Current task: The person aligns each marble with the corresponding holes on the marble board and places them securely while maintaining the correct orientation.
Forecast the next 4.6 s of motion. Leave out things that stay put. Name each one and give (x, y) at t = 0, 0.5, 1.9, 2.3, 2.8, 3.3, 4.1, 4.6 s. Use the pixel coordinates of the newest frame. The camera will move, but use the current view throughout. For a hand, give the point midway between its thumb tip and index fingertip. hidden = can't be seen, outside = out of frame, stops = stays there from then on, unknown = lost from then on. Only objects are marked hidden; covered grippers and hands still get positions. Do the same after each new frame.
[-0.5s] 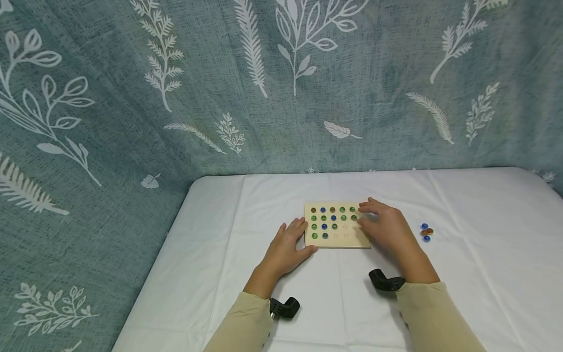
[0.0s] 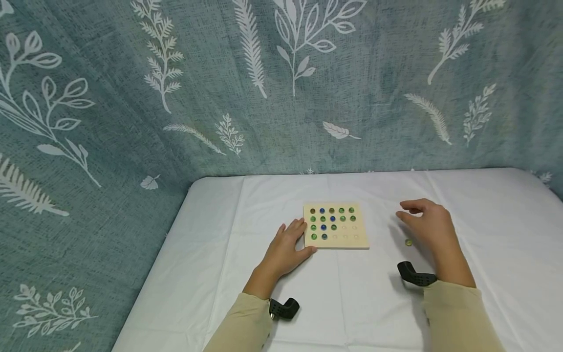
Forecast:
blue marble: (423, 225) (423, 225) hidden hidden (405, 213) (376, 214) (344, 225) (344, 226)
right hand: (400, 206) (426, 213) (423, 226) (423, 226) (407, 212) (379, 213) (348, 223) (347, 224)

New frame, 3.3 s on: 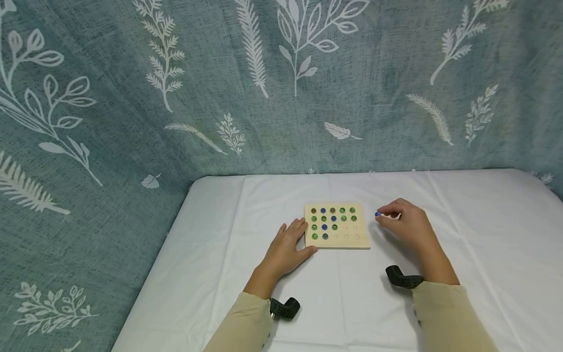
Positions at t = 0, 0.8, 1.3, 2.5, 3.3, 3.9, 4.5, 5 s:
blue marble: (377, 214) (345, 226) stops
right hand: (380, 213) (349, 223) (348, 225) (351, 222) (401, 206) (432, 216) (430, 227) (427, 229)

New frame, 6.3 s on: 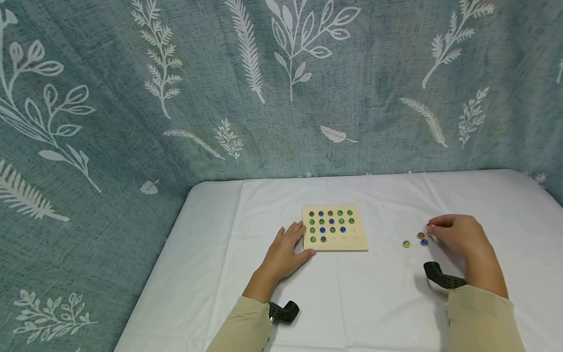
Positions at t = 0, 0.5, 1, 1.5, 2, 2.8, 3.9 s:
reddish-brown marble: (429, 225) (401, 215) (369, 215) (356, 224) (355, 226) stops
right hand: (427, 223) (401, 213) (372, 215) (357, 223) unknown

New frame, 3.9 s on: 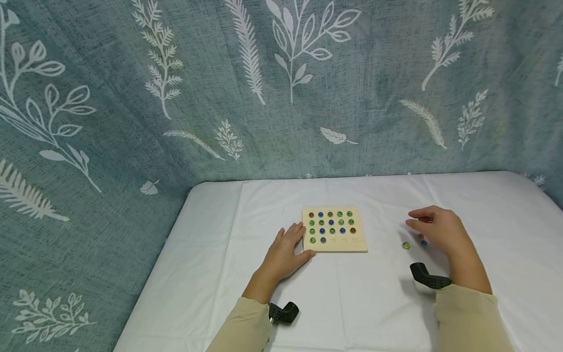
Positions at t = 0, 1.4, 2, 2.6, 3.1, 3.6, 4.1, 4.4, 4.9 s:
amber marble: (421, 237) (419, 236) (418, 236) (419, 237) (418, 237) (395, 224) (357, 227) (343, 232) (335, 237)
right hand: (408, 215) (417, 234) (416, 234) (419, 235) (419, 236) (395, 222) (359, 226) (345, 232) (336, 238)

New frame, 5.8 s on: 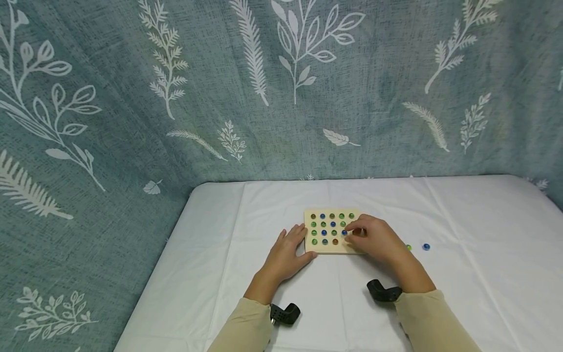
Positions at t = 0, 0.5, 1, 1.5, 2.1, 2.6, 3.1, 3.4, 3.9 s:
yellow-green marble: (409, 247) (409, 247) (409, 247) (409, 247) (408, 248) (408, 248) (407, 246) (402, 242) (376, 238)
right hand: (350, 232) (388, 226) (411, 234) (409, 242) (407, 244) (407, 245) (406, 244) (402, 240) (378, 237)

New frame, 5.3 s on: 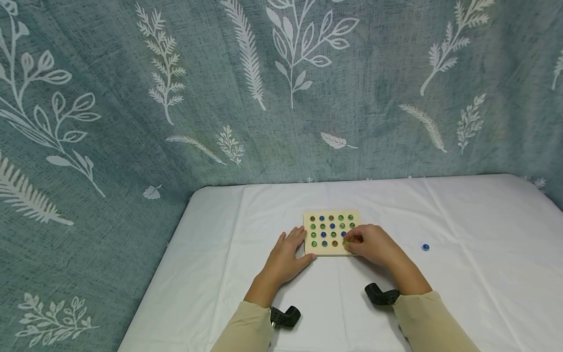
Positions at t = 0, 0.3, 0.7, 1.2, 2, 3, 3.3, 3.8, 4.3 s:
blue marble: (426, 247) (426, 247) (426, 247) (426, 247) (426, 247) (425, 248) (425, 248) (423, 246) (383, 236)
right hand: (348, 241) (349, 241) (352, 239) (379, 228) (420, 236) (425, 247) (425, 247) (422, 245) (384, 236)

